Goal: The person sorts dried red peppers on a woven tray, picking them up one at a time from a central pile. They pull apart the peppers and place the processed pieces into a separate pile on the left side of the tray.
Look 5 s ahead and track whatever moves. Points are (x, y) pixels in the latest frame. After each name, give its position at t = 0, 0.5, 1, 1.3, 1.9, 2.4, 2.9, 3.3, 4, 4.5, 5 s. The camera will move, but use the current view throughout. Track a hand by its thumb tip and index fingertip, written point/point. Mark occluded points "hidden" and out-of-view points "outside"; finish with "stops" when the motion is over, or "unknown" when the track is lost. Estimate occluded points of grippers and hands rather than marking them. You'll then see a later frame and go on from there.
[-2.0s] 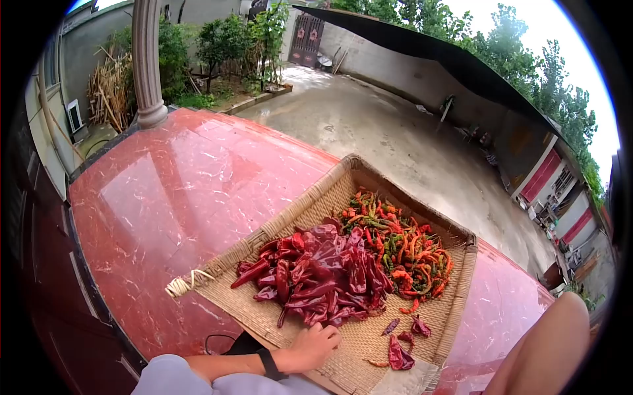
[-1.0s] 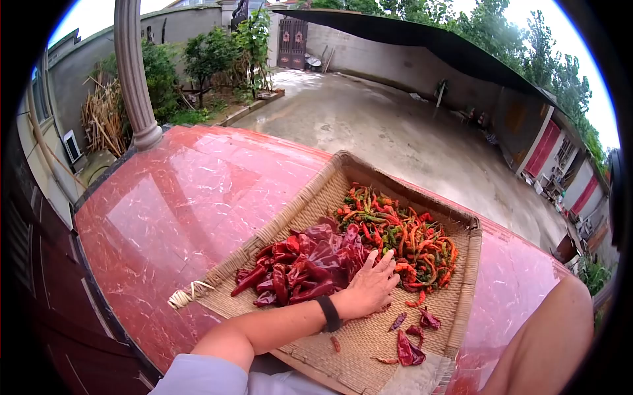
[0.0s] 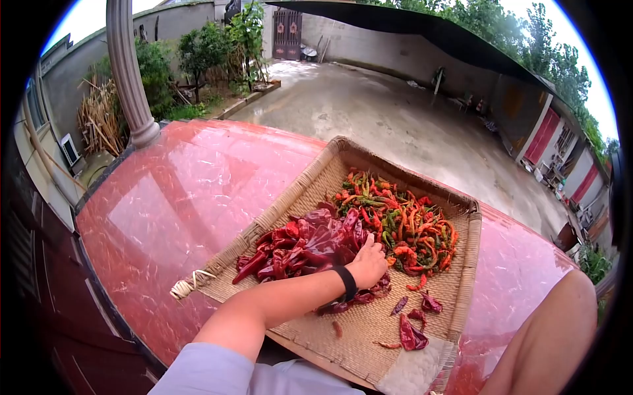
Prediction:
broad dried red pepper: hidden hidden (378, 264) (386, 303) (426, 306) (435, 311) hidden hidden hidden hidden hidden
dried red pepper: hidden hidden hidden hidden hidden (392, 309) (423, 306) (423, 306) (423, 306) hidden hidden
dried red pepper: hidden hidden hidden hidden hidden hidden hidden hidden (382, 285) (405, 315) (411, 339)
dried red pepper: hidden hidden hidden hidden hidden hidden hidden hidden (368, 276) (352, 312) (360, 328)
left hand: (372, 270)/(373, 266) (369, 266)/(376, 261) (383, 264)/(383, 263) (384, 292)/(389, 296) (357, 260)/(366, 256) (385, 306)/(396, 301) (381, 286)/(389, 268) (371, 290)/(381, 276) (381, 279)/(382, 277) (354, 286)/(367, 294) (352, 300)/(375, 311)
right hand: (378, 276)/(374, 277) outside outside (385, 313)/(392, 302) (412, 320)/(420, 310) (398, 318)/(409, 302) (426, 316)/(440, 303) (420, 317)/(430, 306) (390, 318)/(396, 305) (408, 325)/(414, 316) (361, 340)/(371, 328)

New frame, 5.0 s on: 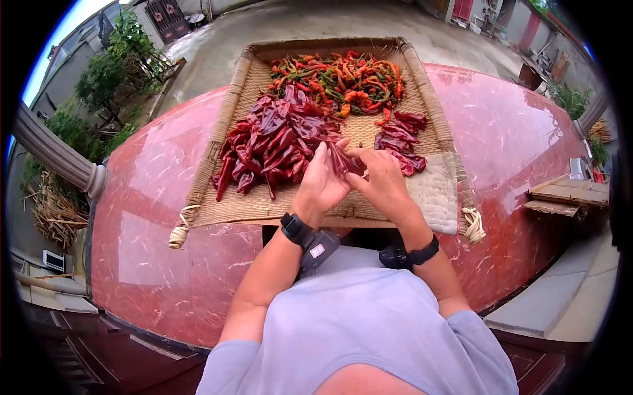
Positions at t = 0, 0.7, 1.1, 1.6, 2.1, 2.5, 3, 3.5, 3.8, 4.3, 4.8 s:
dried red pepper: (345, 162) (396, 150) hidden hidden hidden hidden hidden hidden hidden hidden hidden
dried red pepper: hidden (368, 168) (399, 154) hidden hidden hidden hidden hidden hidden hidden hidden
dried red pepper: hidden hidden hidden (369, 154) (399, 145) hidden hidden hidden hidden hidden hidden
dried red pepper: hidden hidden hidden hidden hidden (351, 140) (413, 146) hidden hidden hidden hidden
thin dried red pepper: hidden hidden hidden hidden hidden hidden hidden (338, 153) (376, 149) (394, 151) hidden
dried red pepper: hidden hidden hidden hidden hidden hidden hidden hidden hidden (347, 156) (414, 142)
left hand: (323, 143)/(349, 140) (361, 147)/(371, 149) (323, 145)/(325, 139) (349, 152)/(350, 147) (319, 144)/(326, 141) (345, 130)/(352, 128) (334, 169)/(334, 152) (329, 153)/(333, 146) (352, 150)/(352, 140) (337, 161)/(338, 151) (338, 138)/(340, 129)
right hand: (352, 170)/(353, 153) (370, 176)/(369, 162) (399, 160)/(402, 145) (378, 157)/(382, 138) (405, 153)/(412, 136) (371, 161)/(374, 148) (412, 145)/(418, 136) (379, 160)/(381, 144) (380, 157)/(379, 146) (394, 159)/(399, 143) (414, 151)/(420, 140)

